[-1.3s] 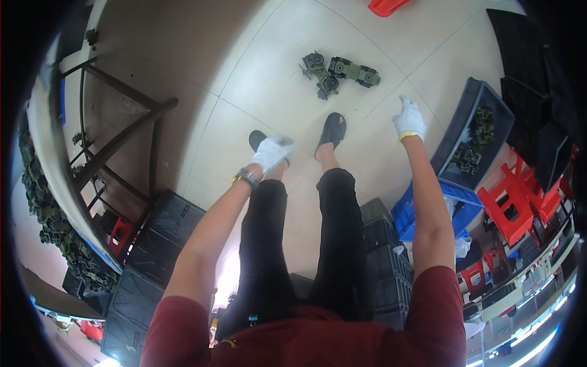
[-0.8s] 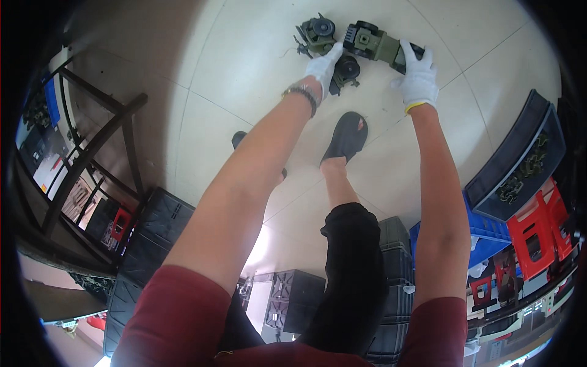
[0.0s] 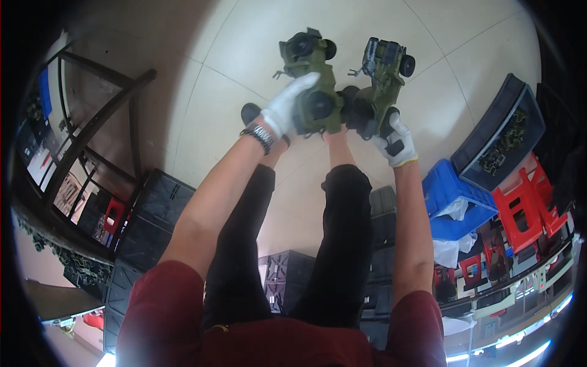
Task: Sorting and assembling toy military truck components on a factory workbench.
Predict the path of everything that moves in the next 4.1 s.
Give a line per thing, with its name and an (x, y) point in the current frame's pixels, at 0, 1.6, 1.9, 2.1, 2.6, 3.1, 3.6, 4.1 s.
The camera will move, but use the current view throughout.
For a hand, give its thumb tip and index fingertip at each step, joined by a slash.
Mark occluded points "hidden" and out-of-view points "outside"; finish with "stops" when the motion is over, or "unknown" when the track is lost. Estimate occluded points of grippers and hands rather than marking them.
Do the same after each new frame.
green toy military truck: (382, 87) (98, 357) hidden hidden hidden hidden hidden hidden
left hand: (313, 74)/(327, 79) (84, 330)/(72, 312) (99, 286)/(101, 281) (163, 244)/(168, 241) (84, 227)/(96, 212) unknown
right hand: (393, 110)/(376, 105) (70, 332)/(60, 315) (87, 292)/(95, 283) (152, 189)/(158, 179) unknown

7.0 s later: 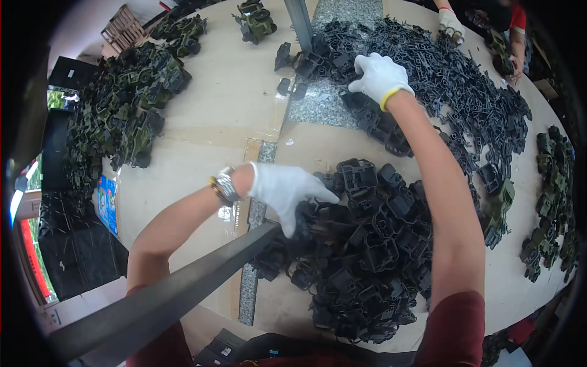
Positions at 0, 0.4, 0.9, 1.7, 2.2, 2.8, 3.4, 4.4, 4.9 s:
heap of black plastic seat parts: (362, 243) (361, 238) (353, 241) (362, 248) (360, 263) (369, 281) (368, 257) (400, 271) (400, 271)
left hand: (296, 231)/(337, 199) (311, 83)/(282, 51) (305, 73)/(292, 60) (240, 266)/(227, 246) (317, 281)/(305, 268) (339, 259)/(332, 235) (331, 319)/(339, 303) (326, 308)/(322, 286) (314, 320)/(293, 298)
right hand: (352, 88)/(361, 71) (416, 198)/(416, 190) (316, 57)/(322, 38) (431, 209)/(434, 196) (318, 170)/(333, 151) (377, 273)/(380, 253) (360, 324)/(351, 318) (421, 350)/(432, 347) (520, 281)/(522, 265)

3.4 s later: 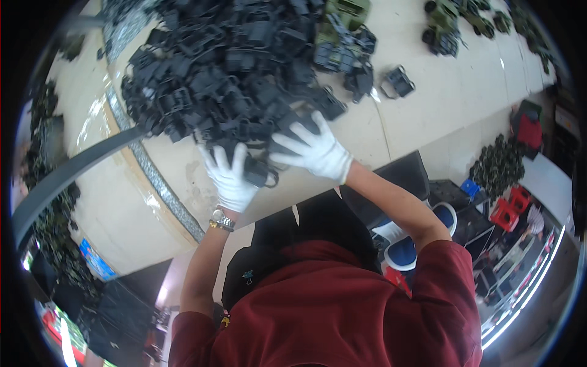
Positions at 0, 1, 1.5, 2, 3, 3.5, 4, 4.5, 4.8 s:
heap of black plastic seat parts: (225, 78) (317, 117) stops
green toy military truck: (442, 26) (442, 26) (442, 26) (444, 32) (351, 181) (346, 178) (356, 173) (372, 184) (372, 183)
black plastic seat part: (398, 83) (398, 83) (398, 83) (398, 83) (398, 83) (414, 110) (420, 136) (422, 188) (421, 190)
left hand: (268, 174)/(240, 144) (253, 165)/(220, 143) (243, 183)/(208, 175) (294, 155)/(272, 157) (362, 195)/(362, 171) (353, 191)/(352, 167) (370, 181)/(362, 159) (391, 186)/(381, 175) (394, 184)/(382, 175)
right hand: (299, 157)/(275, 154) (407, 151)/(416, 139) (472, 27)/(454, 4) (457, 21)/(430, 3) (409, 78)/(410, 49) (412, 103)/(418, 104) (408, 139)/(407, 118) (414, 188)/(410, 175) (414, 191)/(409, 175)

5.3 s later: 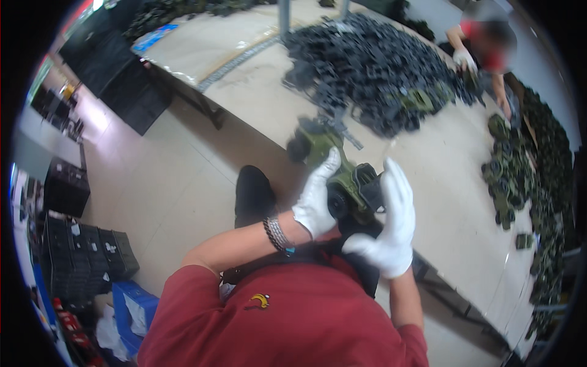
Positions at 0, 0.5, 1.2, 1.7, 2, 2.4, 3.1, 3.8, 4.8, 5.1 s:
green toy military truck: (335, 170) (313, 193) hidden hidden hidden hidden hidden hidden hidden hidden
black plastic seat part: (370, 190) (344, 188) hidden hidden hidden hidden hidden hidden hidden hidden
green toy military truck: hidden (480, 154) (469, 148) (475, 184) (433, 180) (338, 158) (373, 144) (383, 146) (416, 137) (374, 118)
black plastic seat part: hidden hidden hidden hidden hidden hidden (422, 175) (410, 188) (391, 176) (378, 168)
left hand: (336, 154)/(361, 165) (315, 174)/(340, 181) (253, 90)/(259, 91) (351, 189)/(352, 184) (387, 199)/(385, 182) (327, 152)/(338, 154) (356, 145)/(367, 152) (367, 153)/(372, 150) (356, 146)/(385, 161) (350, 153)/(368, 164)
right hand: (339, 233)/(377, 172) (326, 227)/(353, 178) (470, 167)/(481, 149) (469, 198)/(483, 192) (419, 205)/(430, 190) (406, 123)/(396, 102) (419, 175)/(434, 164) (394, 195)/(413, 166) (347, 216)/(393, 159) (352, 205)/(388, 153)

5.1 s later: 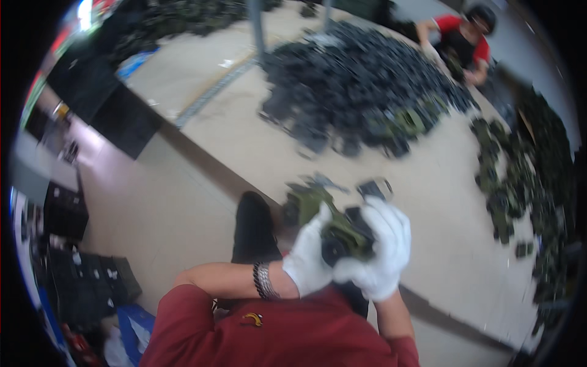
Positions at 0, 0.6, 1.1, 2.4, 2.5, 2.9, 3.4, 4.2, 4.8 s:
green toy military truck: (394, 124) (394, 124) (396, 123) (308, 198) (311, 196) (327, 193) (336, 193) (337, 197) (313, 218)
black plastic seat part: hidden hidden hidden (422, 196) (421, 202) (422, 207) (420, 215) (374, 250) (339, 214)
left hand: (329, 205)/(350, 212) (128, 45)/(139, 39) (321, 174)/(319, 164) (321, 198)/(328, 191) (321, 194)/(332, 187) (333, 189)/(346, 182) (340, 192)/(355, 189) (347, 206)/(356, 196) (313, 202)/(326, 202)
right hand: (327, 268)/(367, 212) (410, 154)/(418, 131) (398, 111)/(399, 105) (434, 188)/(429, 191) (432, 195)/(435, 193) (407, 215)/(421, 195) (406, 224)/(419, 202) (351, 277)/(377, 210) (328, 258)/(358, 203)

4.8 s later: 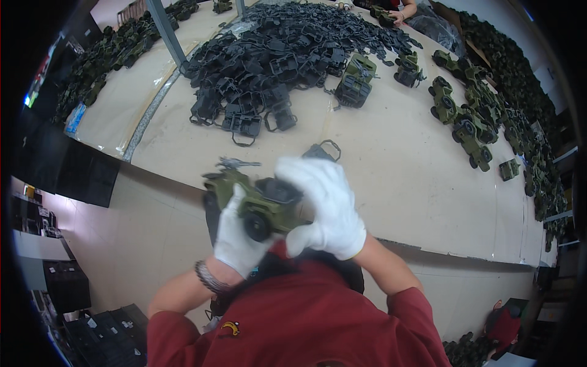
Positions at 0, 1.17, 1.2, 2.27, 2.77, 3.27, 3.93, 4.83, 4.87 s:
black plastic seat part: (321, 153) (321, 153) (321, 153) (313, 194) (307, 202) (300, 186) (293, 181) hidden hidden
green toy military truck: (355, 81) (258, 138) (253, 140) (267, 161) (263, 163) (257, 168) (270, 186) hidden hidden
green toy military truck: (443, 99) (443, 99) (443, 99) (443, 99) (443, 99) (443, 99) (443, 99) (406, 99) (394, 104)
left hand: (249, 188)/(269, 183) (266, 136)/(258, 121) (249, 133)/(252, 123) (275, 170)/(276, 155) (282, 178)/(272, 161) (238, 146)/(270, 141) (243, 167)/(269, 165) (312, 151)/(317, 145) (320, 151)/(326, 144)
right hand: (278, 239)/(287, 173) (332, 117)/(333, 102) (330, 126)/(340, 103) (301, 213)/(309, 171) (290, 230)/(308, 174) (280, 253)/(305, 157) (319, 212)/(337, 144) (413, 134)/(426, 112) (402, 145)/(412, 121)

